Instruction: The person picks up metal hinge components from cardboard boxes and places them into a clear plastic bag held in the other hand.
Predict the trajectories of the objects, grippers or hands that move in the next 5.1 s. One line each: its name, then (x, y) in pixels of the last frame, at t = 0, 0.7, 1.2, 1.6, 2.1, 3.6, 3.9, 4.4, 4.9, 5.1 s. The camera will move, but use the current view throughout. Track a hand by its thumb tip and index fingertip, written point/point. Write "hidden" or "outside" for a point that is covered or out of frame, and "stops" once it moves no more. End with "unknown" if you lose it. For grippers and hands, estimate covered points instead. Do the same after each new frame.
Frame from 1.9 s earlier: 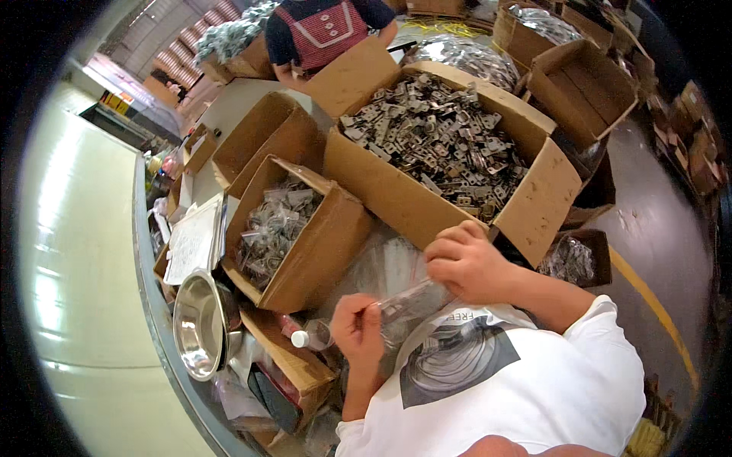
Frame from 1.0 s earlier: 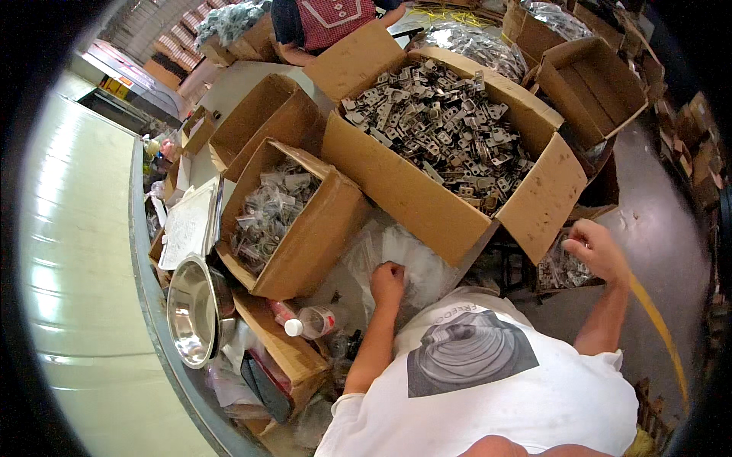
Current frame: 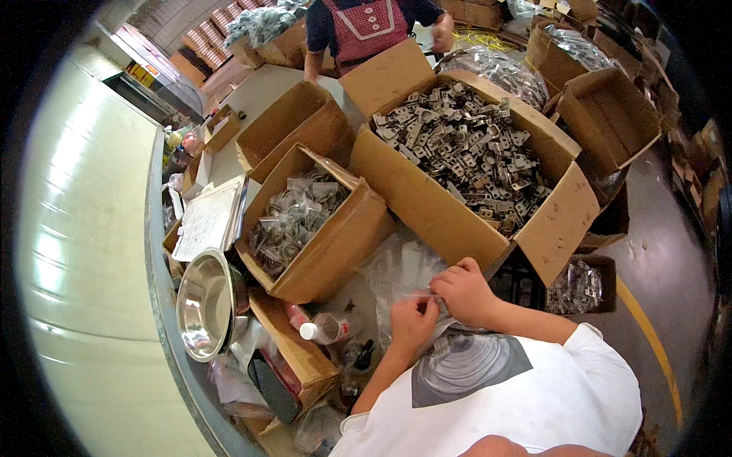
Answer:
clear plastic zip bag: (414, 274) (405, 276) (410, 275) (418, 294) (421, 287) (406, 276) (413, 286) (398, 275) stops
handful of metal hinges: hidden hidden hidden hidden hidden hidden hidden (503, 141) (455, 226) (437, 287)
left hand: (433, 298)/(430, 301) (420, 300)/(427, 308) (410, 286)/(402, 277) (401, 290)/(402, 287) (390, 299)/(401, 286) (429, 306)/(432, 274) (395, 303)/(397, 273) (415, 300)/(416, 283) (420, 303)/(425, 285) (422, 301)/(420, 275)
right hand: (442, 296)/(436, 290) (432, 304)/(426, 294) (442, 303)/(431, 294) (452, 319)/(453, 308) (495, 180)/(491, 176) (435, 290)/(430, 284) (445, 267)/(444, 261) (501, 144)/(507, 137) (483, 224)/(488, 227) (453, 284)/(457, 288)

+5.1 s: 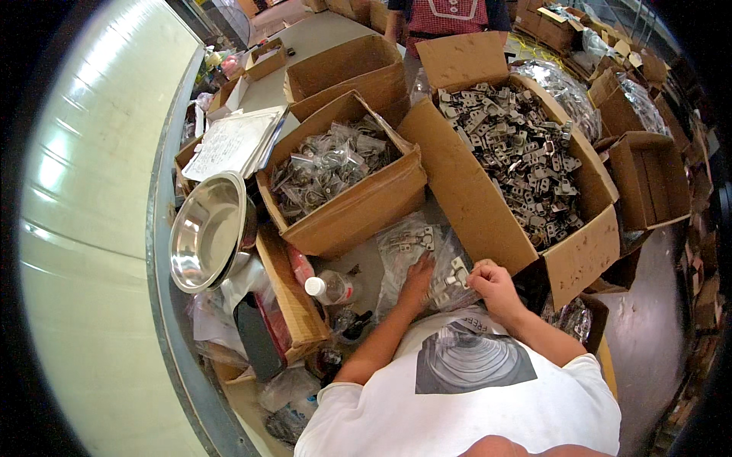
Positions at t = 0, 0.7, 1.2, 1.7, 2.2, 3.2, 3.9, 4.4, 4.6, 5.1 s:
handful of metal hinges: (454, 278) (448, 286) (444, 280) (415, 256) hidden hidden hidden hidden hidden hidden
handful of metal hinges: hidden hidden hidden hidden (563, 172) (440, 282) (444, 278) (435, 273) (434, 277) hidden
left hand: (427, 287)/(433, 260) (434, 287)/(442, 264) (432, 290)/(438, 268) (438, 287)/(441, 263) (421, 289)/(421, 280) (421, 292)/(416, 266) (432, 292)/(442, 268) (422, 305)/(438, 285) (420, 306)/(434, 283) (418, 313)/(422, 299)
right hand: (470, 280)/(473, 285) (441, 289)/(435, 290) (445, 290)/(452, 287) (432, 276)/(438, 259) (550, 191)/(556, 180) (456, 273)/(459, 271) (446, 284)/(441, 274) (444, 281)/(443, 264) (442, 291)/(440, 270) (443, 273)/(442, 264)

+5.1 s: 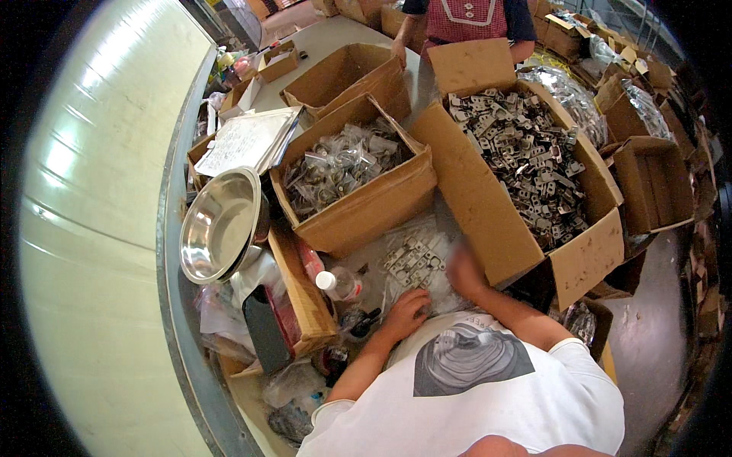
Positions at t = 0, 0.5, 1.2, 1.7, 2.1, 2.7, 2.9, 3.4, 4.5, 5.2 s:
clear plastic zip bag: (414, 268) (411, 266) (420, 282) (456, 300) (608, 334) (586, 320) hidden hidden hidden hidden
clear plastic zip bag: hidden hidden hidden hidden hidden (440, 262) (446, 257) (433, 252) (435, 256) (452, 273)
left hand: (425, 314)/(429, 300) (418, 301)/(418, 295) (411, 263)/(409, 263) (431, 271)/(426, 268) (464, 287)/(455, 277) (438, 275)/(438, 275) (438, 276)/(441, 276) (437, 273)/(445, 278) (440, 270)/(441, 281) (428, 275)/(432, 271)
right hand: (450, 275)/(450, 266) (436, 300)/(430, 290) (421, 266)/(423, 260) (517, 301)/(527, 294) (647, 319)/(648, 322) (504, 333)/(505, 329) (461, 296)/(462, 288) (453, 287)/(454, 281) (462, 286)/(453, 277) (502, 220)/(502, 214)

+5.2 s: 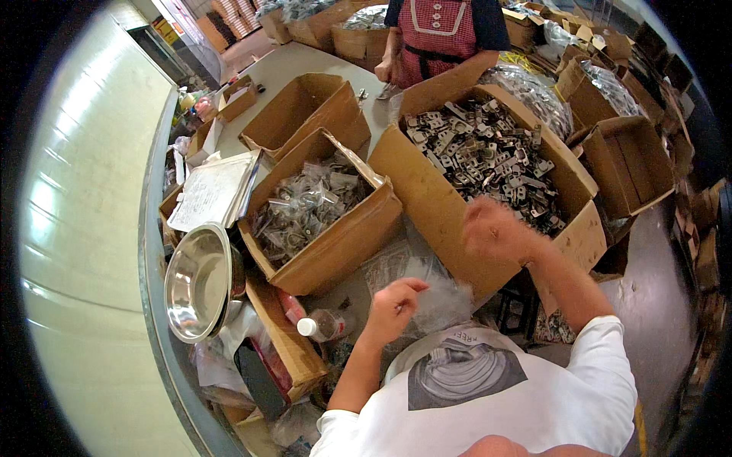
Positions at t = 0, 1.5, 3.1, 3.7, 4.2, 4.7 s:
clear plastic zip bag: (432, 297) (413, 274) (388, 289) (399, 287) (398, 278) (393, 277)
handful of metal hinges: hidden (412, 270) (387, 287) (397, 284) (398, 273) hidden
handful of metal hinges: hidden hidden (541, 214) (422, 308) (424, 299) (420, 289)
left hand: (409, 303)/(412, 298) (417, 308)/(416, 286) (403, 314)/(403, 296) (401, 320)/(408, 298) (403, 317)/(406, 296) (410, 320)/(408, 295)
right hand: (476, 238)/(476, 232) (418, 306)/(416, 303) (539, 229)/(544, 219) (444, 314)/(437, 313) (432, 309)/(429, 302) (425, 296)/(422, 290)

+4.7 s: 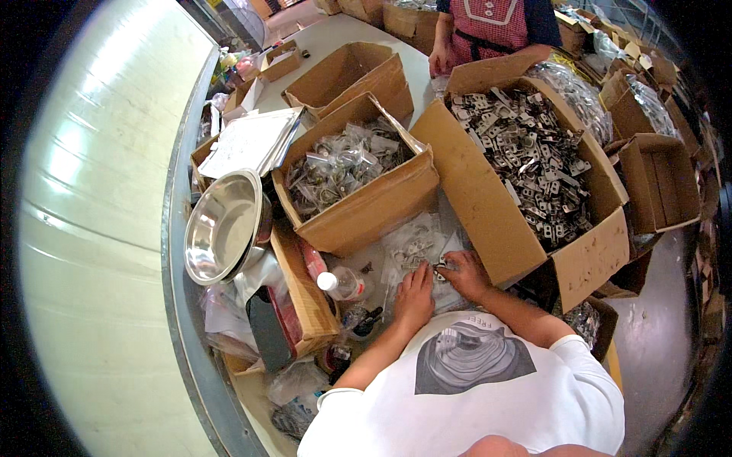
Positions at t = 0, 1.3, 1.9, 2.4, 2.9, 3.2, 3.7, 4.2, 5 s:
clear plastic zip bag: (416, 251) (436, 237) (446, 238) (446, 237) (449, 236) (450, 232) (457, 246) stops
left hand: (426, 297)/(429, 271) (438, 281)/(449, 263) (433, 270)/(436, 254) (431, 261)/(429, 248) (444, 256)/(435, 248) (444, 254)/(441, 251) (445, 258)/(437, 250) (444, 255)/(440, 241) (436, 269)/(440, 254)
right hand: (444, 275)/(442, 269) (444, 273)/(445, 267) (450, 267)/(455, 260) (450, 263)/(453, 258) (459, 258)/(466, 246) (461, 257)/(465, 253) (463, 273)/(467, 264) (457, 278)/(463, 252) (465, 265)/(477, 246)

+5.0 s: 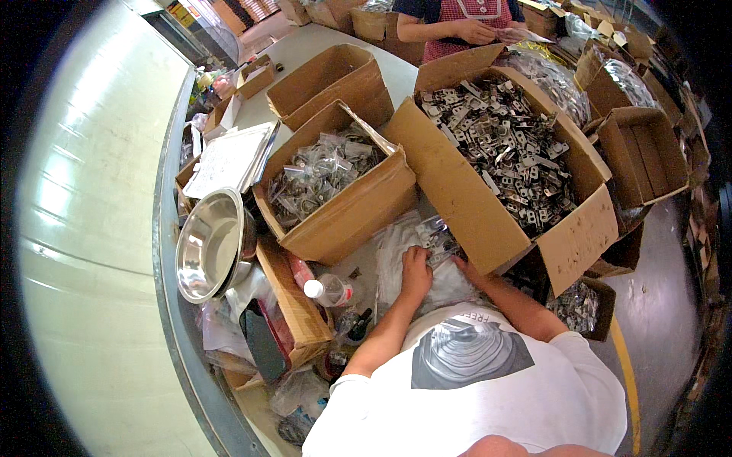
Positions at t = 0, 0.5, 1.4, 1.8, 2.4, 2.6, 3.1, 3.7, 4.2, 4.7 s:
clear plastic zip bag: (439, 242) (439, 244) (407, 247) (401, 243) (401, 240) (406, 246) stops
handful of metal hinges: hidden hidden hidden hidden hidden (491, 127) (453, 281) (435, 280) (442, 268) (433, 261)
left hand: (425, 266)/(427, 251) (426, 266)/(426, 261) (419, 288)/(425, 275) (420, 275)/(413, 263) (414, 274)/(414, 265) (420, 282)/(421, 272) (420, 286)/(424, 264) (423, 286)/(430, 262) (427, 279)/(435, 259) (428, 288)/(439, 272)
right hand: (453, 260)/(463, 240) (459, 258)/(464, 246) (502, 178)/(500, 172) (490, 162)/(487, 146) (486, 152)/(485, 151) (487, 152)/(490, 150) (473, 259)/(469, 267) (439, 275)/(438, 282) (445, 276)/(442, 264) (442, 266)/(442, 251)

